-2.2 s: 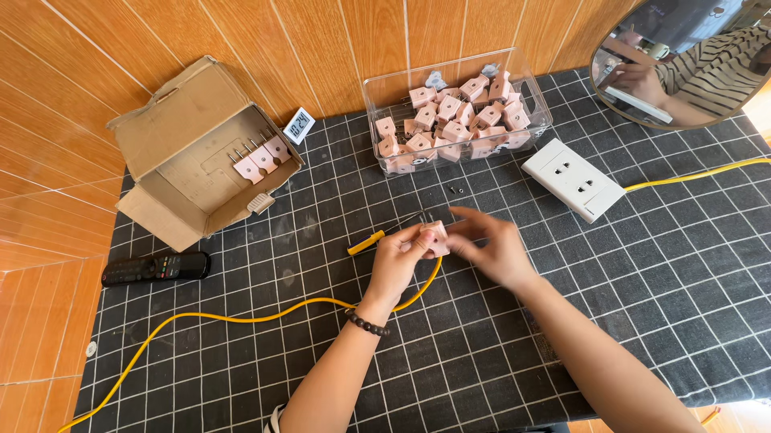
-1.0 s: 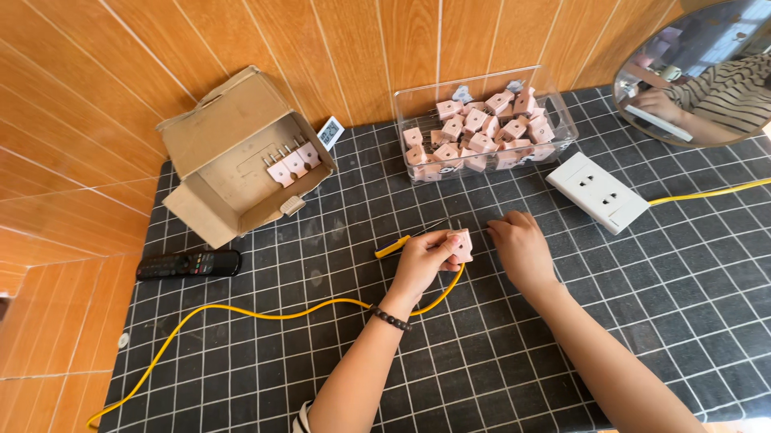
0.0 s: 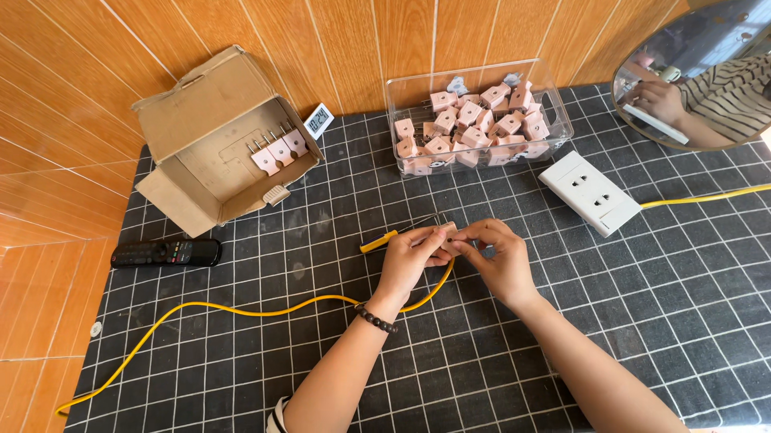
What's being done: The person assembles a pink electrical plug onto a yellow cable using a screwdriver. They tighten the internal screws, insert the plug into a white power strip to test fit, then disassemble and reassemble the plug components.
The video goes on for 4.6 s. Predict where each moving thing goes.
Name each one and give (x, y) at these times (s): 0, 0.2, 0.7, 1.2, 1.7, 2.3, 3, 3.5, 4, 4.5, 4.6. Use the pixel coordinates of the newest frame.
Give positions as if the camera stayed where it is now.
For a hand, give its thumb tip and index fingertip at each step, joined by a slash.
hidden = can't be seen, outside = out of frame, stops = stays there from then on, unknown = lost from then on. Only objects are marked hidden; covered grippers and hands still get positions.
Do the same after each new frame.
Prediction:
pink plug on yellow cable: (445, 238) (447, 238) (454, 240) (448, 242) (449, 243) (455, 246) (451, 242) (449, 237) (485, 215) (493, 205) (493, 204)
yellow-handled screwdriver: (389, 237) (389, 237) (389, 237) (389, 237) (389, 237) (389, 237) (389, 237) (389, 237) (392, 236) (409, 222) (416, 223)
left hand: (447, 230)/(448, 229) (449, 232)/(449, 229) (451, 237)/(449, 233) (446, 231)/(447, 230) (445, 233)/(448, 231) (450, 238)/(455, 234) (444, 232)/(452, 226) (439, 230)/(444, 224) (393, 243)/(392, 218) (420, 226)/(407, 220) (422, 231)/(417, 221)
right hand: (454, 243)/(455, 240) (451, 245)/(454, 239) (442, 249)/(444, 230) (482, 231)/(482, 224) (489, 231)/(490, 228) (463, 236)/(456, 237) (464, 233)/(451, 236) (440, 258)/(444, 237) (481, 224)/(481, 222) (487, 212)/(489, 210) (487, 211)/(489, 209)

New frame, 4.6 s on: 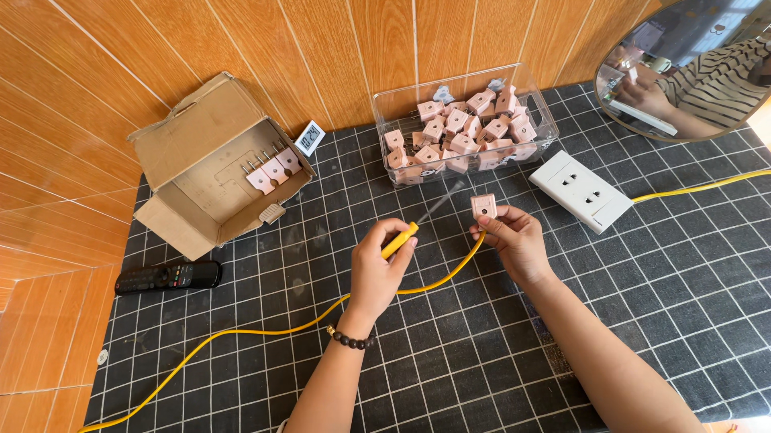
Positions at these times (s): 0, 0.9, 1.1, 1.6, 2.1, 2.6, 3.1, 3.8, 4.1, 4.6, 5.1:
yellow-handled screwdriver: (408, 232) (425, 248) stops
left hand: (414, 240)/(408, 231) (430, 250)/(428, 246) (425, 246)/(431, 243) (423, 244)/(426, 235) (424, 247)/(421, 231) (425, 248)/(435, 239) (422, 245)/(417, 229) (425, 251)/(436, 243) (426, 242)/(426, 228) (423, 243)/(424, 245) (428, 248)/(428, 238)
right hand: (478, 216)/(479, 213) (472, 222)/(477, 217) (470, 227)/(479, 217) stops

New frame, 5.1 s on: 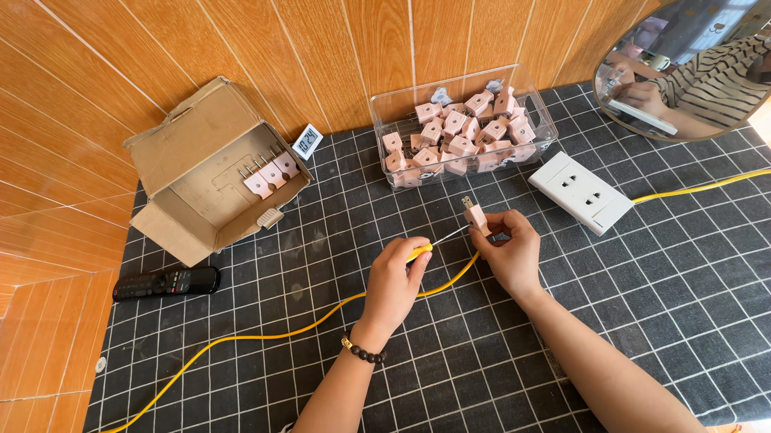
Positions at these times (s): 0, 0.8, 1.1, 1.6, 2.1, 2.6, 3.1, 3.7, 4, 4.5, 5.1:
left hand: (427, 251)/(427, 240) (419, 244)/(421, 241) (414, 240)/(415, 234) (426, 248)/(425, 236) (421, 244)/(423, 235) (427, 255)/(438, 255) (425, 251)/(428, 238) (425, 252)/(432, 238) (414, 239)/(429, 238) (429, 262)/(435, 242) (427, 265)/(437, 246)

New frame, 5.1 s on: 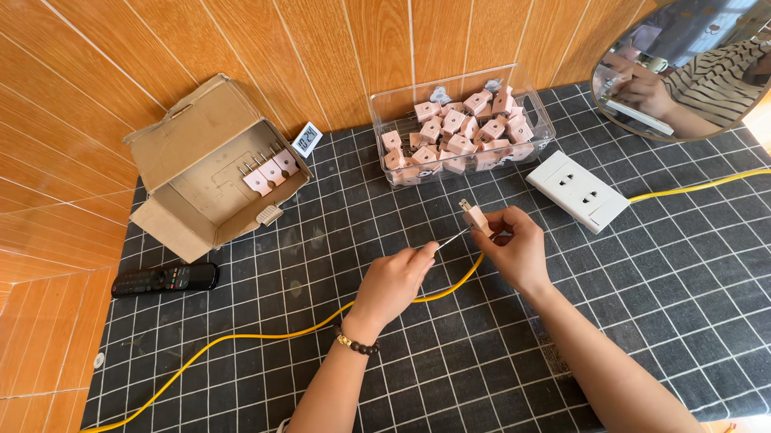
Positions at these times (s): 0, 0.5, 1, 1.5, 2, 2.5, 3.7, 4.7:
pink plug on yellow cable: (475, 219) (471, 221) (474, 221) (472, 223) (469, 224) (478, 236) (434, 246) (438, 249)
yellow-handled screwdriver: (429, 251) (429, 257) (426, 270) (432, 248) (368, 227) (365, 241) stops
white power strip: (577, 191) (577, 191) (577, 191) (577, 191) (577, 191) (577, 191) (483, 236) (461, 254)
left hand: (427, 264)/(437, 246) (428, 256)/(441, 261) (430, 258)/(454, 260) (427, 261)/(436, 243) (378, 242)/(375, 219) (476, 283)/(467, 258) (432, 253)/(430, 230) (445, 260)/(447, 233)
right hand: (473, 234)/(485, 223) (469, 235)/(480, 222) (472, 231)/(481, 219) (469, 237)/(480, 226) (476, 218)/(470, 218) (484, 227)/(462, 212) (477, 269)/(480, 214) (452, 285)/(455, 225)

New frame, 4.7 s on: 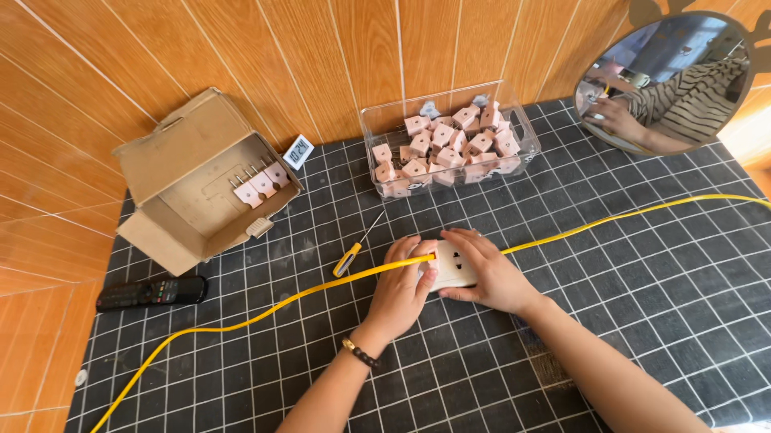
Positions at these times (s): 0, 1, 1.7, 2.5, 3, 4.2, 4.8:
left hand: (433, 271)/(434, 244) (434, 299)/(426, 246) stops

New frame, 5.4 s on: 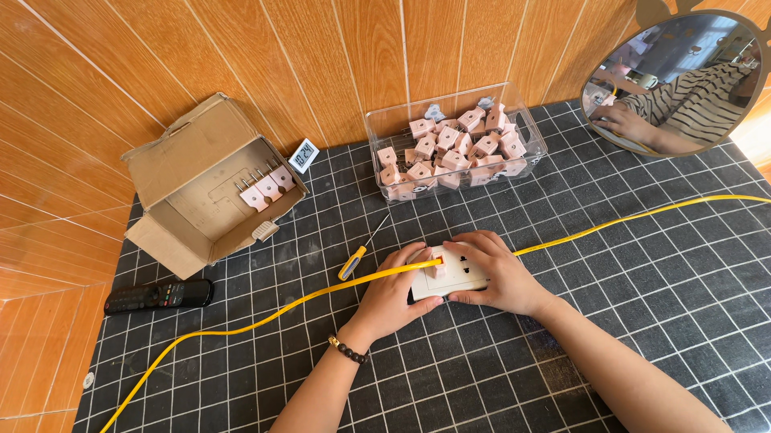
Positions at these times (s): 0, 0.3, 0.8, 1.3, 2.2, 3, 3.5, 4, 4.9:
right hand: (447, 300)/(447, 243) (449, 302)/(453, 229) (450, 301)/(452, 231) (450, 301)/(449, 234) (449, 302)/(453, 230) (447, 299)/(446, 245) stops

